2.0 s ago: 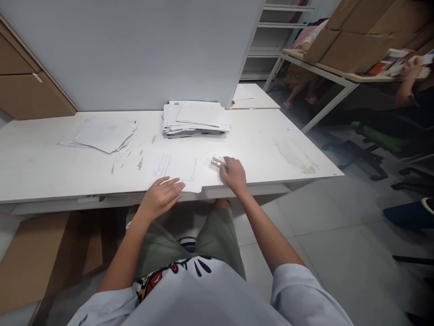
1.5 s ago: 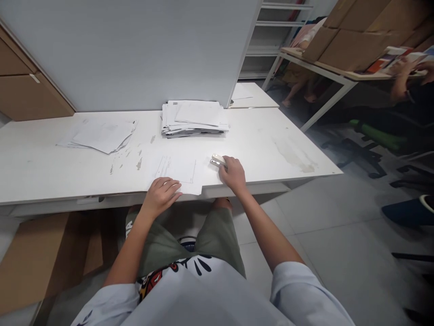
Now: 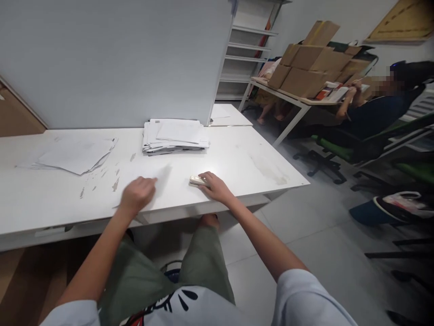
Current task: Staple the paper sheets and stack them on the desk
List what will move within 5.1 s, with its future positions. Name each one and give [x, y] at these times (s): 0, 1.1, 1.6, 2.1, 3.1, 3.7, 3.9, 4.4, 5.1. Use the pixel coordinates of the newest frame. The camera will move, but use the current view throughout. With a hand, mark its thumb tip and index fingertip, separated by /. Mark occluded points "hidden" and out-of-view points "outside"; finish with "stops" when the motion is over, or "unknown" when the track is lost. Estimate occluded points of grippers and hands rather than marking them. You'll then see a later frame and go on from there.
cream stapler: [198, 182] [189, 169] [190, 174] [188, 176] stops
small set of white paper sheets: [155, 187] hidden [78, 169] [101, 195] [103, 208] [106, 217] [112, 218] [151, 204] [160, 213]
right hand: [200, 185]/[197, 177] [190, 176]/[189, 168] [191, 178]/[190, 170] [190, 179]/[188, 174] [192, 178]/[192, 176] [194, 178]/[195, 177] [193, 178]/[195, 177] [192, 203]/[189, 200] [191, 221]/[196, 228]

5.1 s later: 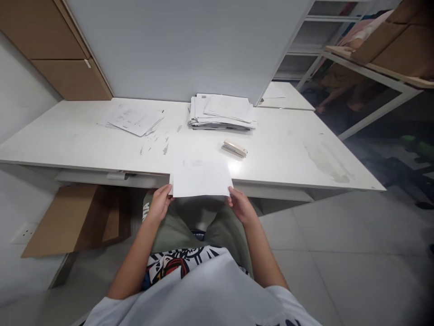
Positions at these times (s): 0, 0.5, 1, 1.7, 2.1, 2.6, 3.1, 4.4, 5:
cream stapler: [235, 149] [235, 149] [235, 149] [235, 149] [235, 149] [228, 144] [222, 144] stops
small set of white paper sheets: [200, 175] [206, 181] [205, 181] [204, 184] [201, 145] [200, 147] [198, 146] [225, 103] [221, 107]
left hand: [173, 184]/[174, 186] [179, 186]/[182, 191] [184, 192]/[185, 191] [186, 185]/[186, 180] [186, 146]/[186, 142] [186, 144]/[185, 139] [185, 145]/[183, 135] [213, 106]/[208, 89] [217, 121]/[219, 116]
right hand: [228, 187]/[230, 196] [233, 195]/[238, 207] [231, 194]/[233, 188] [231, 189]/[231, 183] [237, 144]/[239, 140] [233, 143]/[229, 143] [226, 151]/[221, 152] [227, 147]/[224, 144] [230, 145]/[229, 141]

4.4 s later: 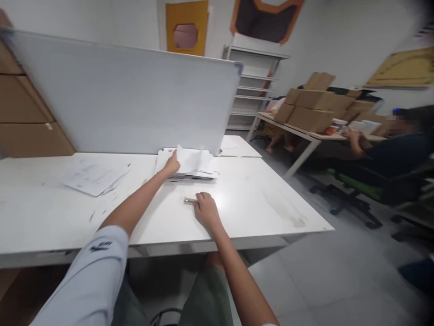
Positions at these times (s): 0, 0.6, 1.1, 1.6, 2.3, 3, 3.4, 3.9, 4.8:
small set of white paper sheets: [192, 160] [190, 163] [193, 163] [194, 162] [199, 163] stops
left hand: [181, 164]/[177, 149] [188, 176]/[189, 170] [184, 171]/[176, 162] [180, 168]/[175, 160] [179, 171]/[181, 162] [183, 170]/[178, 160] [187, 173]/[177, 160] [181, 170]/[179, 163] [187, 176]/[182, 161]
right hand: [198, 202]/[195, 199] [200, 201]/[199, 195] [215, 167]/[215, 165] [212, 171]/[215, 166] [215, 173]/[219, 163] [218, 169]/[218, 165] [215, 167]/[216, 164] [217, 162]/[217, 159] [217, 160]/[215, 158]

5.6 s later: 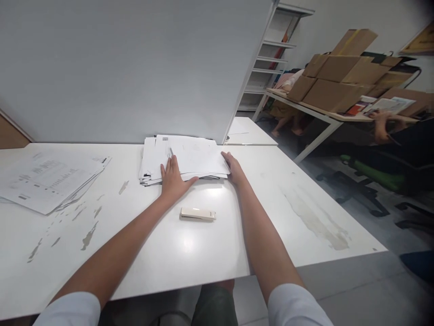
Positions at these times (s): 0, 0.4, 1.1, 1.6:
left hand: [194, 176]/[176, 155] [185, 169]/[176, 155] [178, 168]/[171, 153] [177, 167]/[167, 153]
right hand: [226, 152]/[219, 152] [226, 152]/[220, 151] [217, 156]/[216, 150] [216, 155]/[214, 149]

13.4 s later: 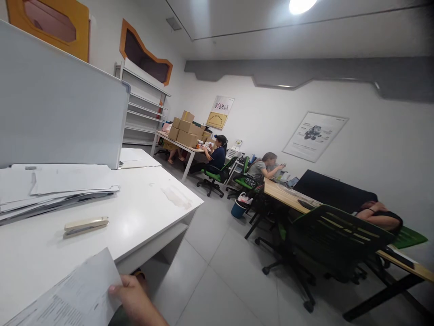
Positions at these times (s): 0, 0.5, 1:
large printed paper sheets: [71, 297] [42, 252] [38, 282]
right hand: [102, 290]/[105, 292] [97, 237]/[94, 233] [111, 249]/[101, 248]

